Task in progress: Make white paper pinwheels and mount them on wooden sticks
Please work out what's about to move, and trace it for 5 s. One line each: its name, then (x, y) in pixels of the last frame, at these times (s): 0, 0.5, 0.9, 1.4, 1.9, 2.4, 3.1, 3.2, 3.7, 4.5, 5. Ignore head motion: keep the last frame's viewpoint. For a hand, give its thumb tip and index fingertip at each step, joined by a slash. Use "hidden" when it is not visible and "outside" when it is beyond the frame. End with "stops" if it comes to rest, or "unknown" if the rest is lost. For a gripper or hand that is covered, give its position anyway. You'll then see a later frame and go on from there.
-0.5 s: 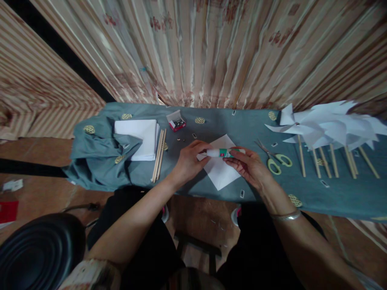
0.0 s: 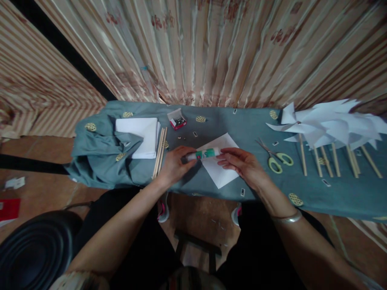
white and green glue stick: (202, 155) (182, 149) stops
white paper square for pinwheel: (223, 162) (223, 162) (224, 159) (226, 156) stops
left hand: (195, 160)/(197, 153) (182, 158)/(183, 145) (210, 178)/(217, 171) (213, 174)/(215, 173) (218, 168)/(218, 168) (214, 166)/(216, 164) (215, 165)/(218, 165) stops
right hand: (224, 156)/(221, 152) (243, 155)/(240, 154) (236, 173)/(228, 169) (236, 180)/(228, 170) (222, 169)/(222, 171) (224, 167)/(226, 167) (229, 169)/(223, 164) (229, 169)/(223, 164) (229, 169)/(222, 164) (228, 168)/(218, 159) (229, 165)/(219, 159)

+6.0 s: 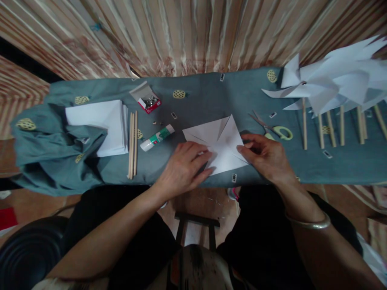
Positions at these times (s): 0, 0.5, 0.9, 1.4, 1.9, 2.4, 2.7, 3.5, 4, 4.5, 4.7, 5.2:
left hand: (209, 169)/(212, 157) (214, 173)/(212, 172) (204, 166)/(202, 166) (213, 177)/(217, 169) (216, 178)/(224, 170) (217, 174)/(224, 167) (216, 175)/(226, 169) (214, 175)/(224, 167) (215, 175)/(224, 168) (216, 175)/(220, 173) (217, 175)/(220, 172) (212, 173)/(223, 164)
right hand: (238, 147)/(238, 140) (252, 150)/(246, 142) (243, 165)/(232, 153) (233, 158)/(225, 157) (225, 155)/(222, 148) (224, 151)/(221, 146) (224, 150)/(221, 145) (222, 152)/(215, 151) (222, 155)/(212, 151) (216, 160)/(209, 151) (225, 156)/(213, 147) (232, 130)/(228, 118)

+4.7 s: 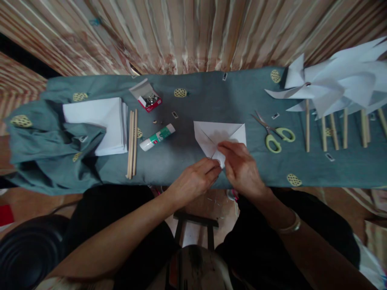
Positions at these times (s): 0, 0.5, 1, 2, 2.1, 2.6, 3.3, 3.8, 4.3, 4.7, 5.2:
white paper square for pinwheel: (218, 143) (221, 144) (209, 147) (216, 147) (222, 147) (227, 151) (226, 151) stops
left hand: (218, 176)/(221, 173) (213, 174)/(224, 165) (175, 150)/(194, 140) (218, 174)/(217, 173) (221, 176)/(220, 174) (215, 175)/(219, 169) (215, 174)/(224, 166) stops
right hand: (226, 157)/(214, 147) (234, 130)/(230, 118) (232, 146)/(230, 141) (250, 154)/(239, 146) (250, 160)/(241, 151) (232, 170)/(230, 170) (230, 161)/(228, 165) (232, 159)/(228, 160) (232, 162)/(220, 154) stops

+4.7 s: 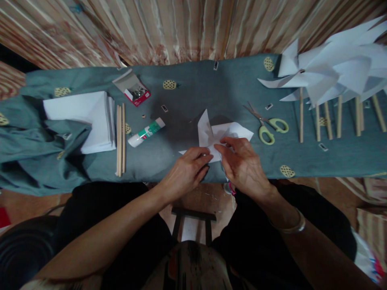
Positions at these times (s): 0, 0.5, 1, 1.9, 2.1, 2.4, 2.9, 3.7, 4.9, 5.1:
white paper square for pinwheel: (216, 143) (216, 142) (216, 142) (217, 144) (218, 143) (212, 143) (213, 146) (211, 144) (206, 142) (206, 142)
left hand: (207, 167)/(215, 159) (206, 166)/(215, 160) (207, 166)/(215, 160) (206, 165)/(213, 160) (206, 164)/(213, 160) (191, 149)/(198, 147) (213, 178)/(212, 168) (207, 168)/(208, 165) (207, 171)/(212, 164) (207, 172)/(212, 165)
right hand: (224, 156)/(213, 148) (222, 154)/(213, 146) (222, 153)/(212, 147) (240, 141)/(228, 129) (239, 136)/(243, 114) (237, 143)/(237, 131) (230, 152)/(231, 140) (233, 159)/(228, 152) (214, 148)/(200, 139) (213, 148)/(201, 141)

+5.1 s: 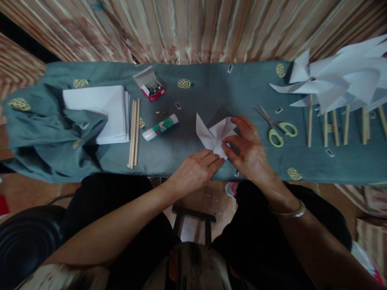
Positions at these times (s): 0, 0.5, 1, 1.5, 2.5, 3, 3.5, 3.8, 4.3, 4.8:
left hand: (217, 169)/(222, 163) (217, 169)/(222, 163) (217, 169)/(224, 162) (220, 169)/(227, 160) (219, 172)/(226, 160) (219, 172)/(226, 160) (217, 172)/(225, 163) (216, 172)/(225, 163) (216, 172)/(224, 163) (206, 160)/(212, 158)
right hand: (225, 146)/(213, 138) (225, 146)/(213, 133) (223, 146)/(212, 135) (223, 146)/(212, 137) (223, 145)/(212, 138) (225, 148)/(210, 138) (221, 152)/(206, 141) (223, 152)/(206, 139) (224, 151)/(208, 139) (228, 149)/(210, 140)

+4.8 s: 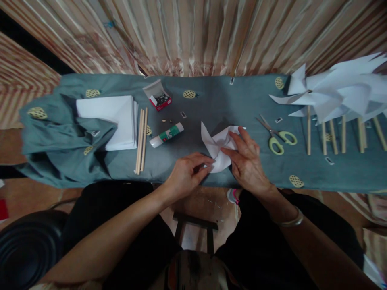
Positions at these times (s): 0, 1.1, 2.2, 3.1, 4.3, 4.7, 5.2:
white paper square for pinwheel: (220, 147) (222, 145) (221, 145) (221, 144) (224, 146) (224, 145) (225, 140)
left hand: (211, 167)/(216, 165) (219, 166)/(225, 160) (220, 164)/(223, 163) (221, 165)/(224, 161) (219, 164)/(225, 163) (219, 165)/(225, 163) (214, 148)/(201, 116)
right hand: (231, 156)/(215, 147) (230, 157)/(218, 143) (230, 157)/(216, 145) (228, 157)/(213, 145) (237, 148)/(240, 129) (229, 147)/(236, 130) (234, 140)/(241, 123)

